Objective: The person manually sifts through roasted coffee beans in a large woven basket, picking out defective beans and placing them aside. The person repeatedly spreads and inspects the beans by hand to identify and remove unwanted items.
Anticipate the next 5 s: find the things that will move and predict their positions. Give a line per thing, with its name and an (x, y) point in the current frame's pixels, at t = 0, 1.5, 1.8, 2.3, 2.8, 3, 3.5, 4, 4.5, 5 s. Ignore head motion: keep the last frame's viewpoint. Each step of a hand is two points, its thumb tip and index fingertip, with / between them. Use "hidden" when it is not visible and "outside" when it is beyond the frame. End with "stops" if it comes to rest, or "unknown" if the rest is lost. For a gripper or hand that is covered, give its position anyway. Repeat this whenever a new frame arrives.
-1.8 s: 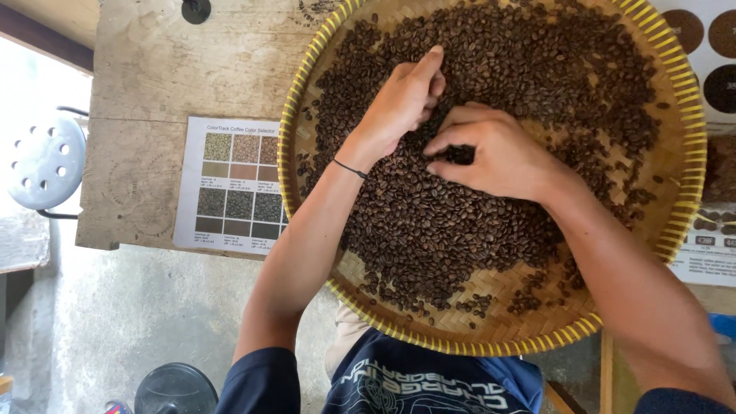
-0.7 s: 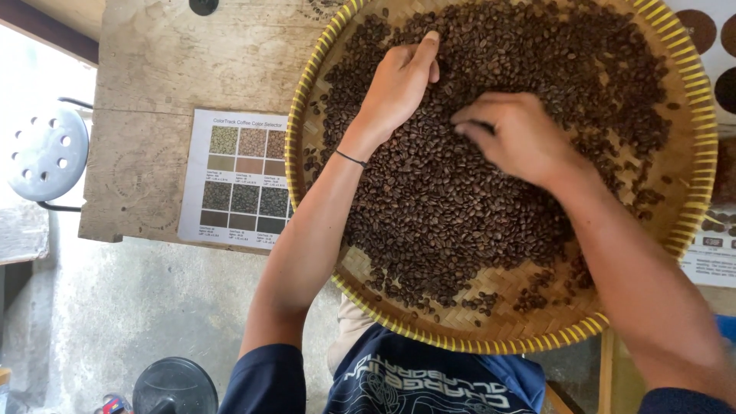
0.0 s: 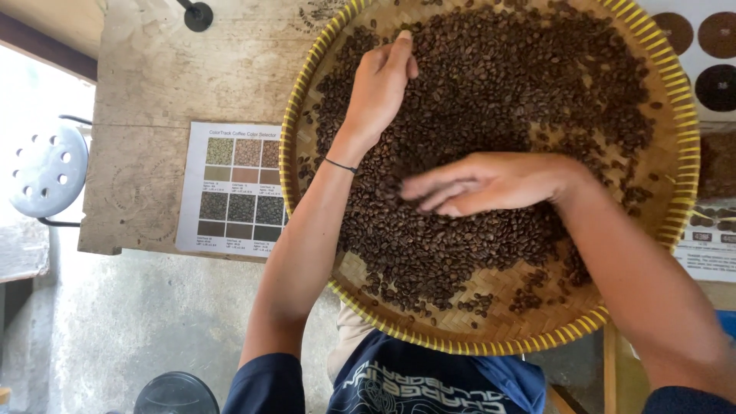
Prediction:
pile of roasted coffee beans: (469, 144) (475, 156) (468, 152) (459, 152) (452, 149) (446, 155) (463, 144) (486, 132) (480, 139) (490, 131)
small handful of defective coffee beans: hidden hidden hidden (485, 104) (561, 79) (576, 77) (685, 110) outside hidden hidden
left hand: (409, 38)/(413, 84) (430, 83)/(413, 100) (421, 66)/(417, 83) (482, 64)/(502, 47) (502, 198)/(522, 147) (476, 171)/(483, 115) (477, 144)/(491, 100) (510, 203)/(525, 168) (505, 251)/(544, 226) (475, 185)/(495, 143)
right hand: (440, 214)/(400, 190) (475, 145)/(452, 119) (495, 120)/(479, 122) (514, 58)/(481, 65) (574, 29)/(565, 51) (566, 24)/(569, 51) (567, 106)/(551, 108) outside outside/(702, 94) (601, 141)/(584, 133)

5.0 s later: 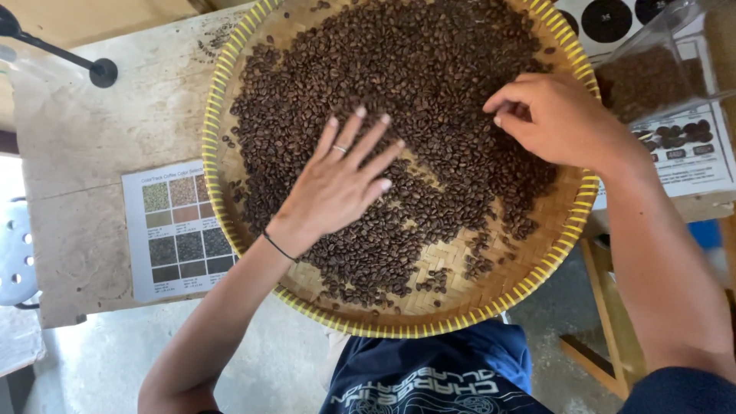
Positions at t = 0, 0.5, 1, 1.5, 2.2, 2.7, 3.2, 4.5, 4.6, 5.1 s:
pile of roasted coffee beans: (393, 132) (384, 128) (374, 135) (374, 137) (360, 132) stops
left hand: (395, 186)/(403, 141) (416, 216)/(428, 203) (431, 250)/(476, 222) (373, 165)/(370, 134) (360, 160)/(365, 153) (360, 158)/(364, 149) (379, 173)/(385, 168) (393, 175)/(390, 169) (394, 174)/(391, 168) (387, 166)/(379, 166)
right hand: (497, 116)/(483, 111) (457, 154)/(450, 132) (426, 105)/(409, 105) (420, 133)/(407, 117) (400, 162)/(385, 165) (410, 150)/(394, 149) (409, 173)/(409, 164) (425, 173)/(416, 170) (422, 172)/(415, 166) (417, 158)/(418, 154)

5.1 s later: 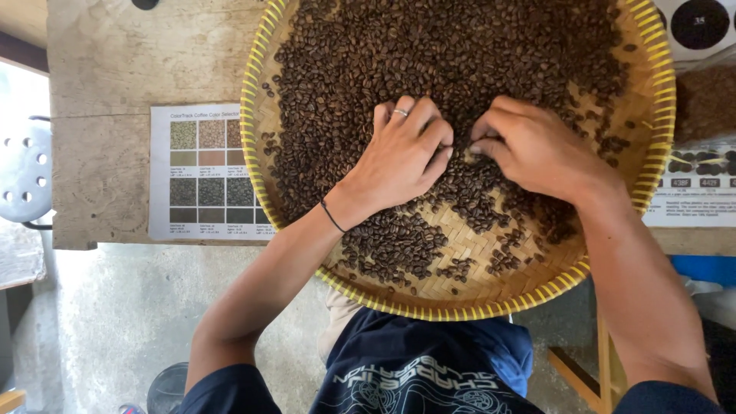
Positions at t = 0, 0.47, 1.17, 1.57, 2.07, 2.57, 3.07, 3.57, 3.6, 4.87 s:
left hand: (446, 146)/(438, 146) (427, 103)/(441, 108) (415, 92)/(426, 121) (426, 88)/(456, 118) (406, 81)/(409, 118) (430, 97)/(451, 128) (431, 119)/(455, 134) (423, 94)/(447, 120) (424, 95)/(450, 122) (422, 92)/(453, 130)
right hand: (478, 144)/(477, 140) (448, 123)/(450, 113) (466, 150)/(461, 150) (454, 121)/(440, 121) (445, 130)/(440, 112) (435, 128)/(444, 119) (466, 177)/(456, 170) (456, 142)/(452, 137) (452, 142)/(447, 138) (448, 126)/(444, 120)

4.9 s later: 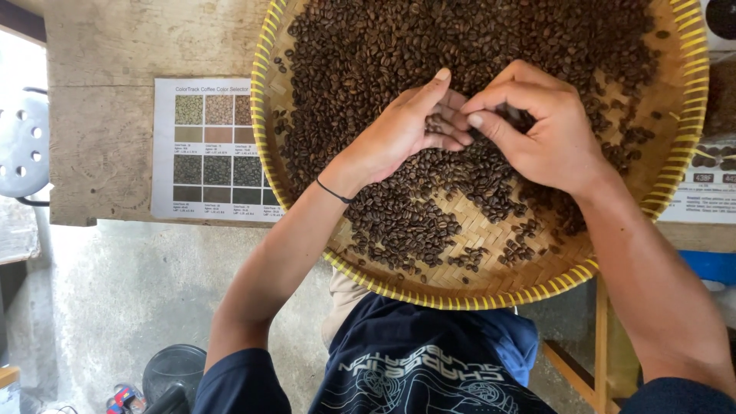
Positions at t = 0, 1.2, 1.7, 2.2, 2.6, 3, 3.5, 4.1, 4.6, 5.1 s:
pile of roasted coffee beans: (460, 85) (460, 85) (460, 85) (460, 85) (460, 85) (460, 85) (460, 85) (447, 100) (456, 100) (458, 109)
left hand: (446, 76)/(474, 118) (448, 84)/(445, 123) (444, 110)/(440, 130) (450, 98)/(443, 121) (442, 77)/(440, 124) (377, 45)/(365, 83) (390, 45)/(394, 92) (348, 35)/(355, 83) (319, 26)/(340, 57) (347, 4)/(359, 16)
right hand: (470, 114)/(467, 107) (458, 179)/(444, 173) (453, 174)/(451, 162) (453, 169)/(452, 169) (442, 111)/(436, 103) (414, 171)/(412, 156) (424, 147)/(418, 141) (370, 195)/(351, 168) (422, 126)/(404, 76) (495, 91)/(486, 73)

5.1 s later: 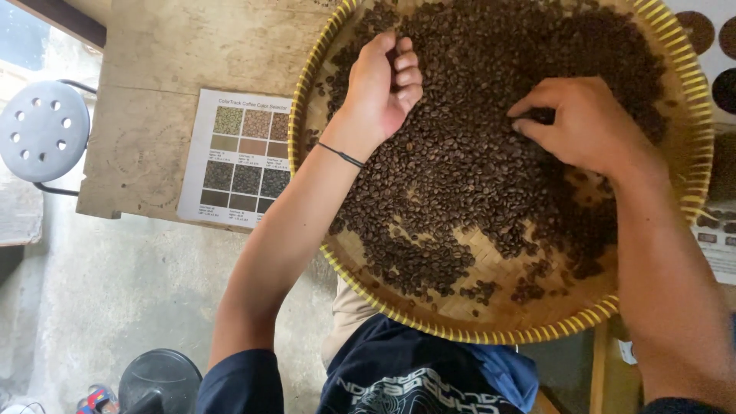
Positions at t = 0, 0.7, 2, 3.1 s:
left hand: (392, 37)/(402, 48) (405, 43)/(405, 82) (421, 55)/(420, 92) (509, 141)/(529, 73)
right hand: (518, 126)/(510, 109) (474, 142)/(468, 134) (440, 167)/(438, 157) (520, 106)/(490, 107)

